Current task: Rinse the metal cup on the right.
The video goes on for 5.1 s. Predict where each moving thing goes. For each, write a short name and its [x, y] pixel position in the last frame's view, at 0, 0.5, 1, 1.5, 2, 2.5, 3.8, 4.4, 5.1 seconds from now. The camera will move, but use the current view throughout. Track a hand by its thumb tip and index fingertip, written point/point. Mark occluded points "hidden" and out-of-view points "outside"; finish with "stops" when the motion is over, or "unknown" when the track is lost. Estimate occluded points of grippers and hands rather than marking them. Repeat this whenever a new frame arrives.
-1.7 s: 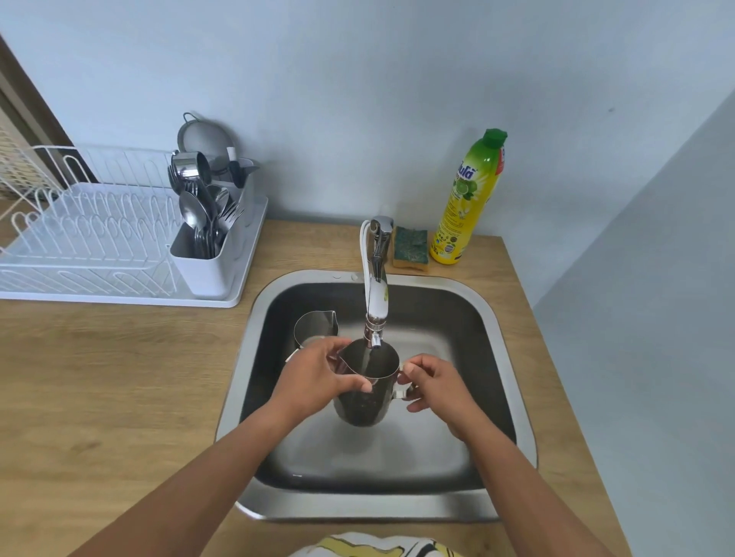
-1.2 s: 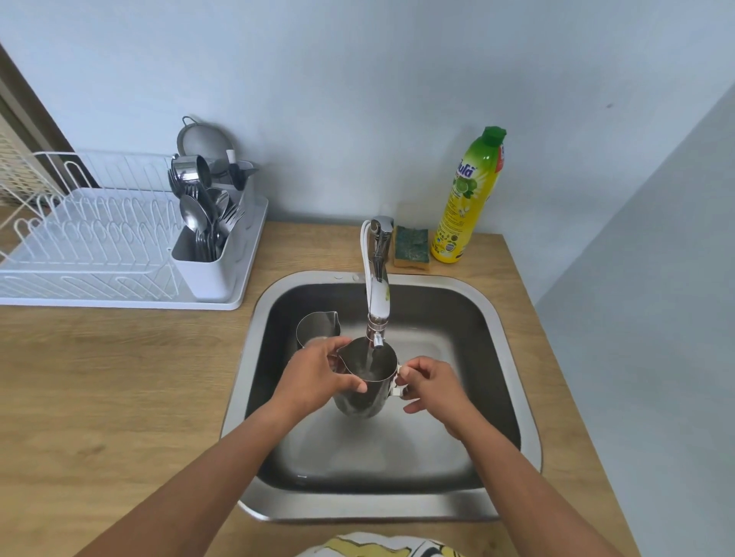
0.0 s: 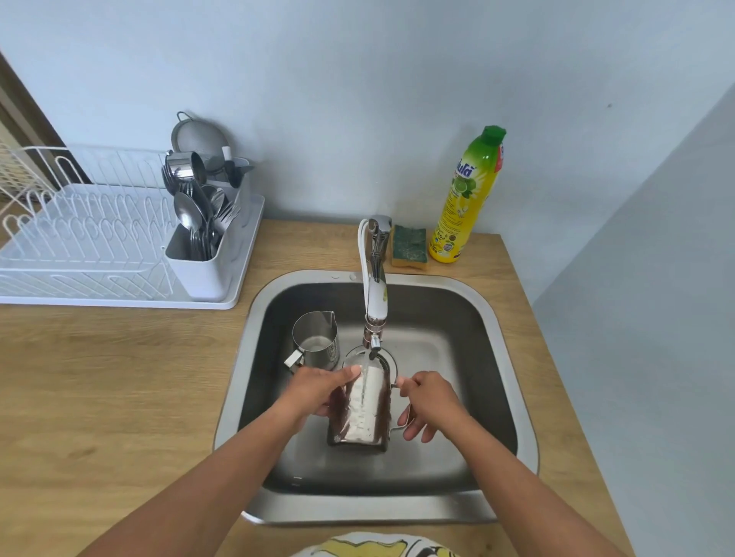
large steel pitcher cup: [361, 404] [359, 411] [374, 409] [386, 358] [346, 336] [358, 400] [362, 380] [359, 379] [361, 407]
left hand: [359, 370]/[350, 384] [350, 364]/[344, 390] [356, 385]/[354, 388] [374, 383]/[367, 340] [353, 361]/[332, 309] [353, 374]/[340, 368] [366, 381]/[337, 348] [361, 377]/[335, 346] [356, 360]/[338, 389]
right hand: [403, 381]/[402, 397] [396, 379]/[396, 402] [399, 362]/[401, 379] [413, 354]/[417, 367] [387, 353]/[381, 359] [396, 368]/[393, 383] [404, 363]/[397, 373] [402, 362]/[394, 370] [400, 376]/[397, 393]

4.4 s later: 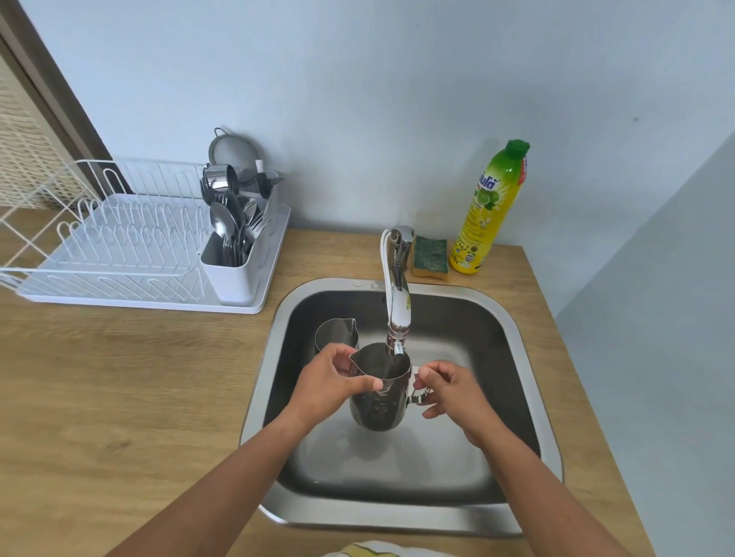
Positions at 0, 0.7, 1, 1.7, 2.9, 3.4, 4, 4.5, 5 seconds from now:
large steel pitcher cup: [380, 386] [381, 414] [381, 419] [397, 420] [358, 373] [402, 398] [391, 385] [394, 396] [389, 390]
left hand: [383, 383]/[357, 353] [378, 367]/[359, 395] [374, 371]/[361, 395] [384, 394]/[378, 398] [373, 369]/[346, 328] [393, 394]/[376, 371] [393, 396]/[366, 360] [401, 392]/[372, 363] [395, 385]/[368, 356]
right hand: [423, 371]/[415, 379] [421, 384]/[417, 402] [418, 384]/[415, 404] [419, 373]/[423, 395] [402, 369]/[393, 379] [431, 365]/[430, 380] [426, 372]/[421, 382] [432, 375]/[427, 386] [423, 370]/[422, 379]

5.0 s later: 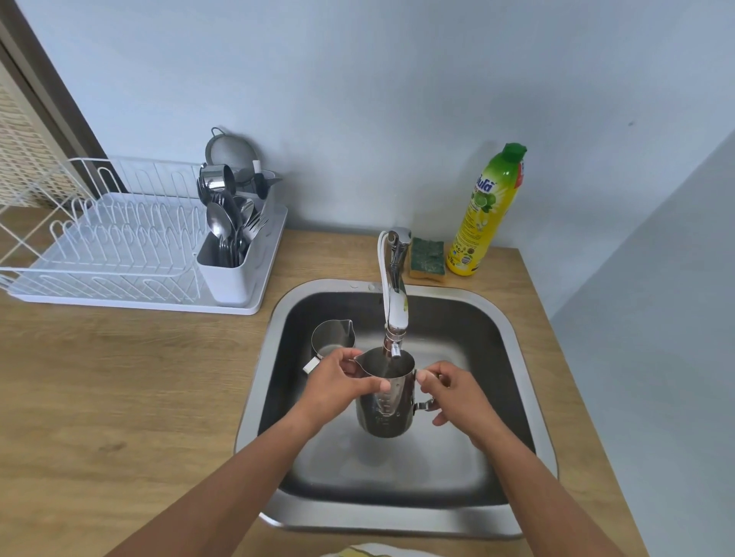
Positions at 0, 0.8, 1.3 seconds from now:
left hand: [392, 387]/[365, 358] [373, 361]/[365, 379] [361, 306]/[360, 300]
right hand: [420, 372]/[419, 381] [421, 374]/[413, 392] [421, 384]/[417, 398]

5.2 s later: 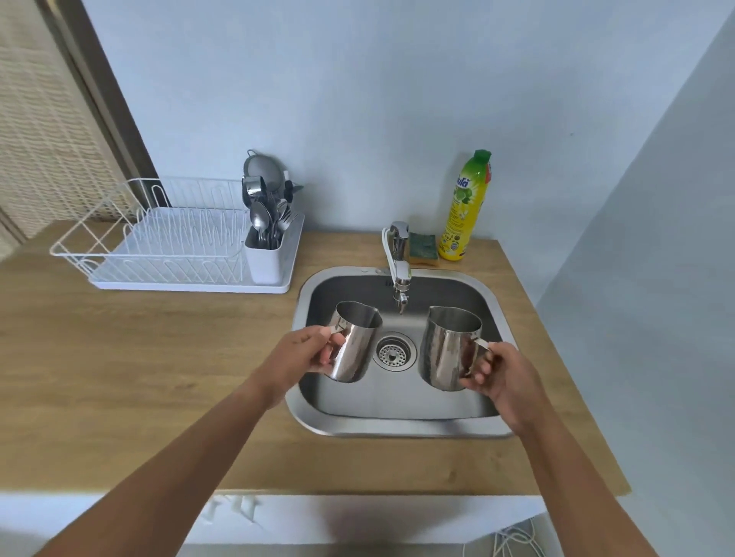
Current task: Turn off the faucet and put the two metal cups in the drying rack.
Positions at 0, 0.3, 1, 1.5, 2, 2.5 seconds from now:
large steel pitcher cup: [452, 347] [420, 324] [193, 172] [196, 202] [188, 218] [185, 226]
small steel pitcher cup: [353, 340] [295, 317] [65, 174] [120, 195] [142, 216] [145, 224]
left hand: [327, 327]/[344, 346] [271, 316]/[291, 329] [85, 204]/[90, 215] [105, 213]/[120, 220] [122, 235]/[128, 243] [131, 236]/[147, 222]
right hand: [486, 348]/[492, 362] [451, 319]/[453, 340] [182, 195]/[173, 209] [188, 235]/[191, 239] [185, 245]/[187, 250] [187, 242]/[186, 219]

